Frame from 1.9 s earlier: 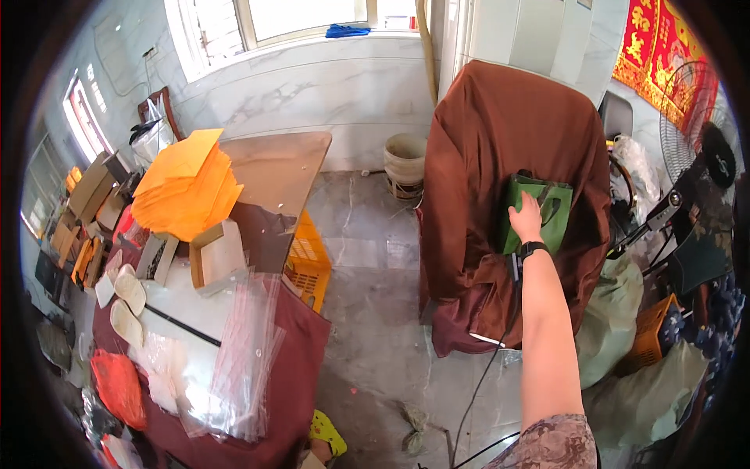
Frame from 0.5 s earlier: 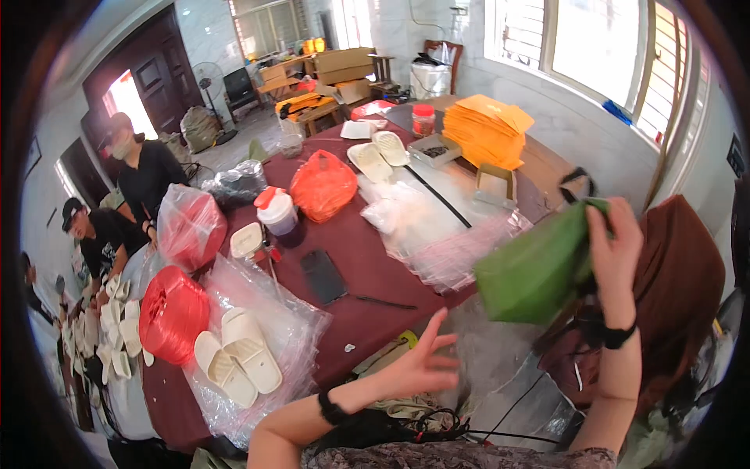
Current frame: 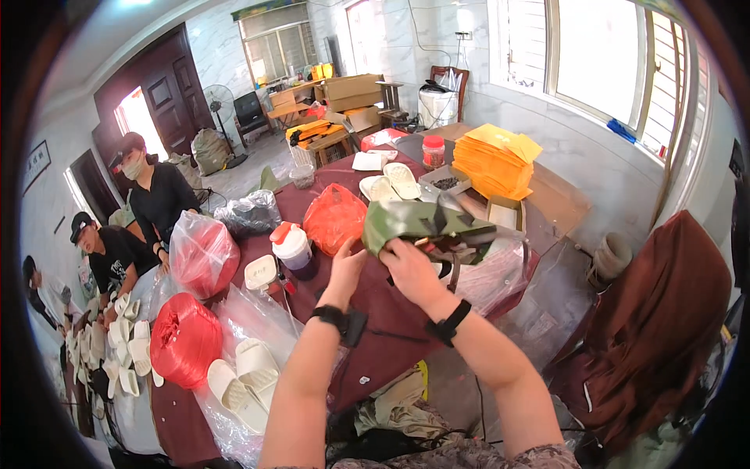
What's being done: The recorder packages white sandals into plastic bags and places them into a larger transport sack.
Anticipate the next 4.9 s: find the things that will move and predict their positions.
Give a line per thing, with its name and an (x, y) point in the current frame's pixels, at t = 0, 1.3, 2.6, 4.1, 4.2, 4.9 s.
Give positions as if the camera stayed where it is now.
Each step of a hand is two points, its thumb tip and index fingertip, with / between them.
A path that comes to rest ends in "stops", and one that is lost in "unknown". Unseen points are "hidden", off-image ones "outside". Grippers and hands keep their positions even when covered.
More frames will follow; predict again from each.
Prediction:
green tote bag: (428, 231) (433, 263) (430, 259) (425, 262) (425, 260) (417, 256)
left hand: (364, 251)/(356, 235) (391, 240)/(398, 238) (398, 252)/(406, 251) (390, 260)/(398, 259) (392, 262)/(401, 260) (377, 230)/(382, 206)
right hand: (387, 265)/(379, 254) (410, 283)/(414, 278) (421, 287)/(414, 281) (425, 309)/(424, 293) (415, 290)/(416, 272) (471, 250)/(473, 259)

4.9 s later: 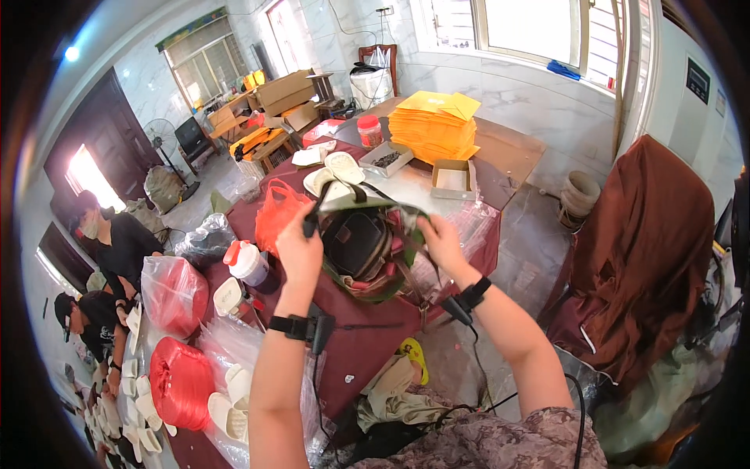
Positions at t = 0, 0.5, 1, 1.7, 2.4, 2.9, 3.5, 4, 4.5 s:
green tote bag: (366, 244) (488, 322) (499, 330) (523, 326) (624, 249) hidden hidden hidden hidden
left hand: (317, 228)/(316, 203) (475, 323)/(457, 274) (502, 359)/(499, 329) (514, 323)/(506, 304) (399, 381)/(404, 369) (393, 408)/(393, 394) (282, 450)/(262, 440) (307, 444)/(268, 432) (306, 437)/(269, 426)
right hand: (423, 223)/(427, 231) (488, 229)/(482, 237) (505, 296)/(506, 309) (553, 336)/(544, 312) (621, 265)/(629, 251) (595, 243)/(600, 224) (294, 419)/(283, 419) (274, 417)/(263, 386) (279, 408)/(264, 381)

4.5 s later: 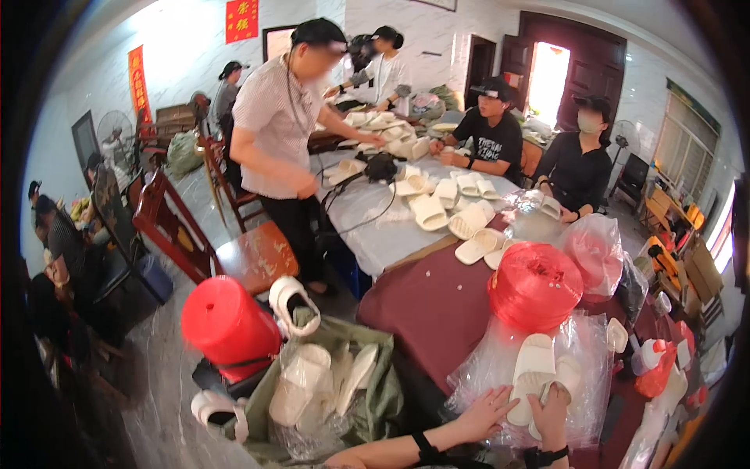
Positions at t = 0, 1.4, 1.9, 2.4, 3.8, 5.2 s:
left hand: (499, 428)/(519, 397) (290, 260)/(279, 257) (339, 263)/(333, 265) (358, 317)/(360, 303) (382, 436)/(384, 416) unknown
right hand: (530, 401)/(555, 384) (511, 391)/(517, 365) (497, 392)/(510, 363) (496, 391)/(508, 366) (526, 397)/(523, 375) (518, 371)/(518, 369)

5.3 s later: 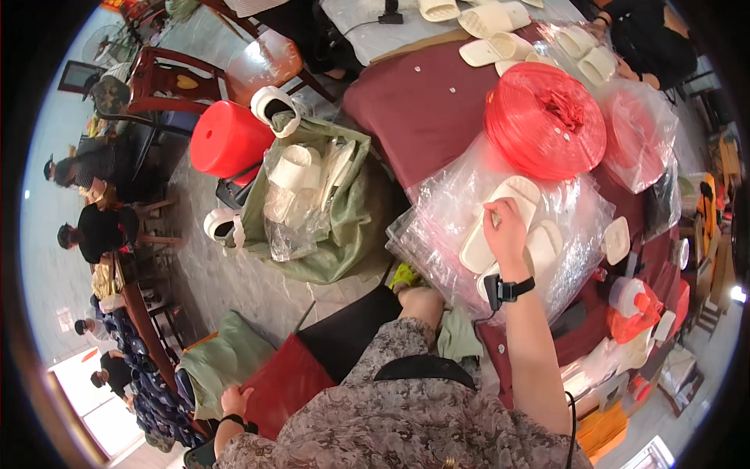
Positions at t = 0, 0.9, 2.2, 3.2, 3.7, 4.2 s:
pale green cloth: (459, 335) (408, 330) (599, 378) hidden hidden hidden
black wrist camera with strap and cable: (390, 12) (390, 12) (390, 12) (390, 12) (390, 12) (351, 45)
left hand: (251, 390)/(238, 393) (291, 357)/(278, 338) (345, 324)/(340, 299) (316, 324)/(312, 320) (343, 379)/(341, 375) (328, 283)/(323, 277)
right hand: (486, 212)/(487, 208) (426, 352)/(425, 338) (607, 314)/(627, 324) (417, 56)/(423, 50) (354, 46)/(350, 27) (372, 64)/(368, 58)

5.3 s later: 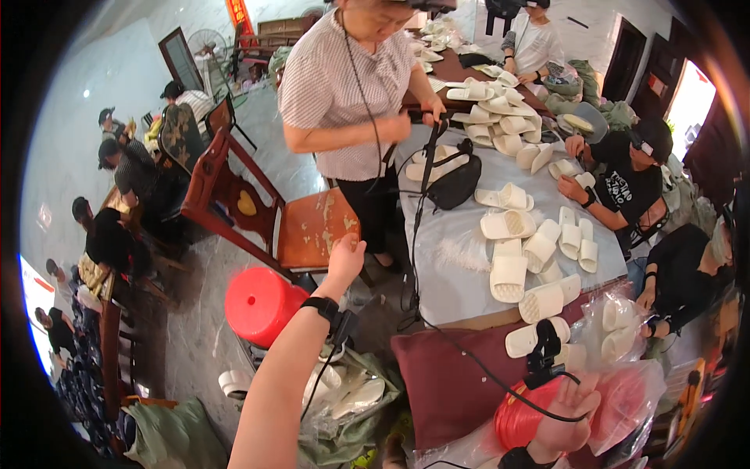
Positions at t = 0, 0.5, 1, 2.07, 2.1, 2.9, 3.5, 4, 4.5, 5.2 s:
black wrist camera with strap and cable: (543, 355) (553, 336) (541, 356) (490, 359) (492, 356) (524, 342) (537, 348) (537, 351) (538, 353) (524, 315)
left hand: (362, 245)/(353, 237) (380, 204)/(365, 192) (355, 252)/(352, 246) (335, 308)/(336, 300) (348, 302)/(350, 294) (376, 200)/(378, 190) (472, 191)/(451, 181) (463, 202)/(453, 192) (430, 256)/(416, 243) (418, 218)/(385, 196)
right hand: (587, 418)/(577, 414) (571, 398)/(564, 396) (552, 401)/(547, 398) (506, 353)/(503, 358) (508, 353)/(506, 357) (509, 351)/(512, 354) (519, 357)/(520, 360) (514, 363)/(517, 365) (497, 348)/(499, 346) (485, 333)/(490, 328)

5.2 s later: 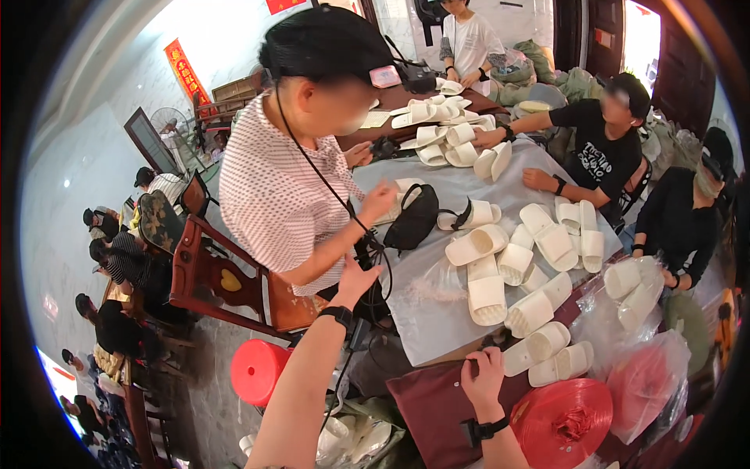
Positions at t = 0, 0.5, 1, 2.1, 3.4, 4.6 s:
black wrist camera with strap and cable: (495, 342) (466, 308) (499, 308) (485, 318) (428, 386) hidden
black wrist camera with strap and cable: (384, 148) (376, 235) (333, 274) hidden outside (444, 396)
left hand: (376, 265)/(342, 250) (371, 242)/(370, 218) (352, 281)/(338, 263) unknown
right hand: (467, 362)/(470, 357) (447, 357)/(447, 350) (478, 355)/(481, 349) (464, 320)/(467, 316) outside (483, 367)/(498, 373)

